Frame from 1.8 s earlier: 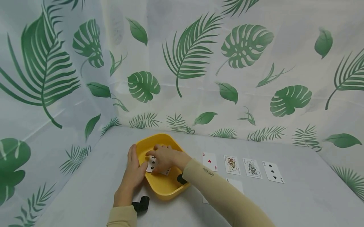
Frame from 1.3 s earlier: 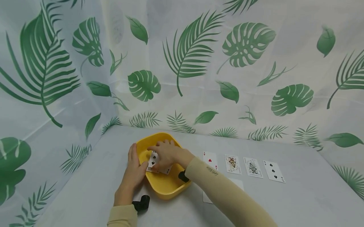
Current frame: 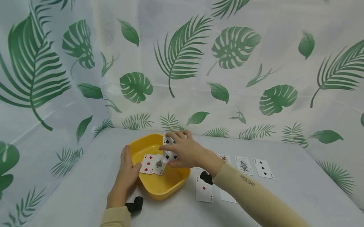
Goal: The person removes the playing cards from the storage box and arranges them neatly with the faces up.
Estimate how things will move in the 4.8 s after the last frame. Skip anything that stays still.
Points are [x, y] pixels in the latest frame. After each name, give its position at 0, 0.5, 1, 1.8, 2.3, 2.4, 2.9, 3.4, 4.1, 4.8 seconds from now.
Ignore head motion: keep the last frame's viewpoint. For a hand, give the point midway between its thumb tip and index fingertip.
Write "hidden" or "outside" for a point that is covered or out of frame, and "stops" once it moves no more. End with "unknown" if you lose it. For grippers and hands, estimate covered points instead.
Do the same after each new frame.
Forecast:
eight of spades playing card: [171, 149] [192, 153] [207, 162] [231, 176] [241, 181] [243, 182] [250, 188] [251, 191] stops
right hand: [171, 156] [189, 159] [204, 169] [227, 182] [238, 186] [240, 186] [246, 192] [247, 195] [246, 185] [230, 166]

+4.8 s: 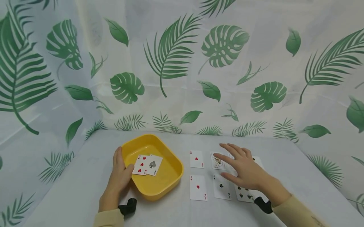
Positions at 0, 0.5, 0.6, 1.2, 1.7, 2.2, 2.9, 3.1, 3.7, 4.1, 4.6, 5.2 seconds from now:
right hand: [223, 164] [205, 157] [203, 155] [171, 151] [154, 149] [149, 149] [139, 153] [139, 160] [140, 169] [142, 166] [143, 164] [144, 159]

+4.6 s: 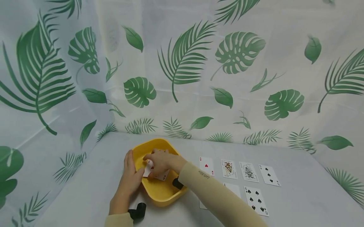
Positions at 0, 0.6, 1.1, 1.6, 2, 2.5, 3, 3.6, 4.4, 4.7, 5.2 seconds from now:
three of hearts playing card: [148, 168] [151, 164] [155, 156] [174, 155] [189, 157] [209, 163] [229, 170] [260, 186] [280, 201] stops
right hand: [152, 168] [154, 163] [158, 159] [175, 161] [189, 163] [209, 169] [228, 176] [257, 192] [278, 208] stops

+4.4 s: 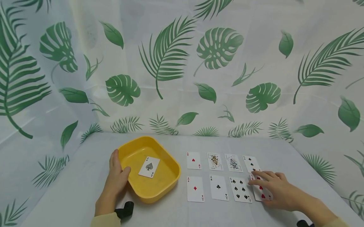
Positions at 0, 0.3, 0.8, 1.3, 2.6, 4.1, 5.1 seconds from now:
right hand: [259, 195] [260, 194] [259, 192] [254, 184] [183, 151] [142, 154] [148, 167]

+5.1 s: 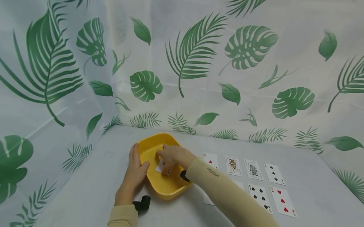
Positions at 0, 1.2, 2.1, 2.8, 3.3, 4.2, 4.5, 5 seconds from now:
ace of spades playing card: [164, 166] [166, 155] [210, 158] [247, 184] [280, 191] [307, 204] stops
right hand: [166, 165] [169, 157] [209, 161] [247, 185] [277, 194] [306, 209] stops

